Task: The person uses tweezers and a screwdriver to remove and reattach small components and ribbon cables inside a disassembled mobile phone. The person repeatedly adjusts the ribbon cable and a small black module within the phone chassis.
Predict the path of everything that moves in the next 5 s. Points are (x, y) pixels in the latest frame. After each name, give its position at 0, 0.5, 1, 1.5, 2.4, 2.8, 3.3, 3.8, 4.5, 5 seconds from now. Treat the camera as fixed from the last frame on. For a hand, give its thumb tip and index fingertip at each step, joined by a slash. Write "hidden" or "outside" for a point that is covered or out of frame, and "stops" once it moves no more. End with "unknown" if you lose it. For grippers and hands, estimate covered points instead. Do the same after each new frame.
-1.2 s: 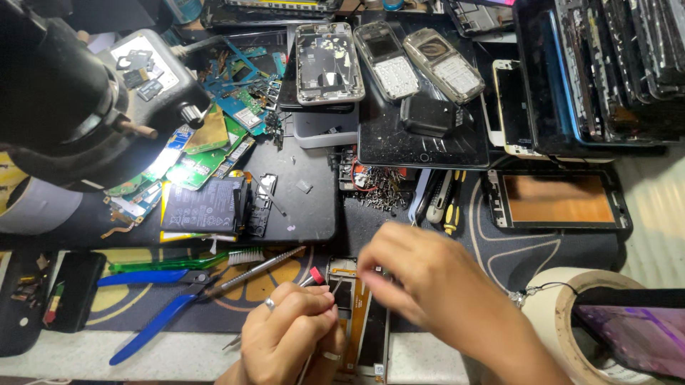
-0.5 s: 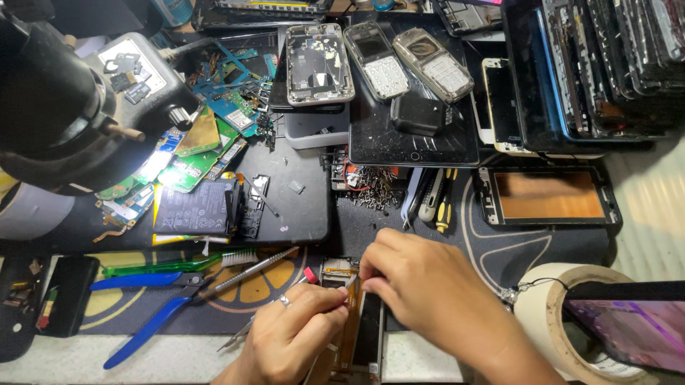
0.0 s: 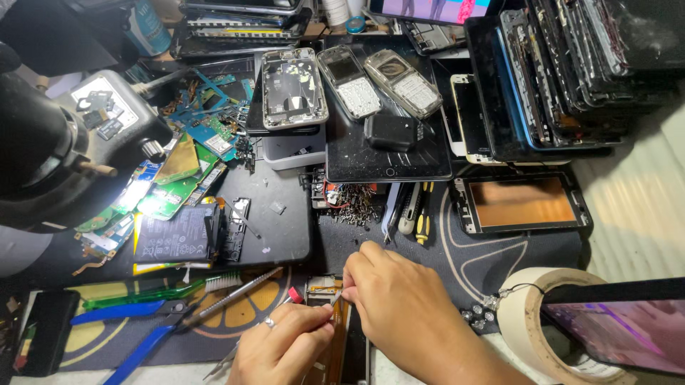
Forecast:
metal tweezers: (320, 324) (320, 322) (320, 324) (324, 327) (345, 338) (351, 334) (354, 331) (354, 331) (354, 330) (322, 341)
left hand: (325, 340)/(323, 327) (325, 339)/(322, 328) (328, 338)/(323, 329) (327, 344)/(328, 320) (345, 347)/(343, 336) (357, 333)/(354, 341) (367, 340)/(358, 355) (362, 342)/(357, 353) (364, 349)/(359, 359) (330, 355)/(323, 337)
right hand: (345, 290)/(356, 288) (347, 290)/(355, 290) (352, 292)/(353, 284) (358, 292)/(356, 265) (369, 294)/(362, 276) (363, 291)/(366, 284) (362, 287)/(365, 285) (360, 289)/(363, 284) (362, 285)/(366, 285) (356, 293)/(348, 274)

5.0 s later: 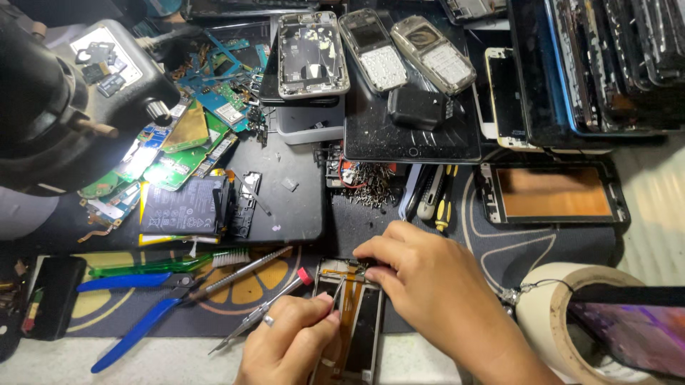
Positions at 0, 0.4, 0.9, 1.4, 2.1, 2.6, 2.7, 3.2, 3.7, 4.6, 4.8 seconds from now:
metal tweezers: (330, 320) (324, 323) (335, 314) (339, 310) (312, 335) (326, 322) (326, 320) (326, 323) (299, 336) (351, 325) (331, 334)
left hand: (337, 334)/(332, 316) (339, 330)/(328, 317) (336, 318)/(335, 312) (341, 325)/(338, 308) (328, 325)/(333, 308) (329, 326)/(323, 318) (333, 323)/(324, 321) (331, 325)/(323, 321) (332, 321)/(323, 316) (352, 332)/(349, 327) (348, 326)/(339, 322)
right hand: (368, 272)/(361, 252) (364, 278)/(355, 257) (360, 291)/(359, 275) (364, 322)/(360, 300) (366, 326)/(361, 302) (382, 342)/(363, 315) (381, 343)/(363, 316) (378, 337)/(362, 314) (378, 347)/(363, 319) (371, 341)/(364, 317) (373, 340)/(365, 321)

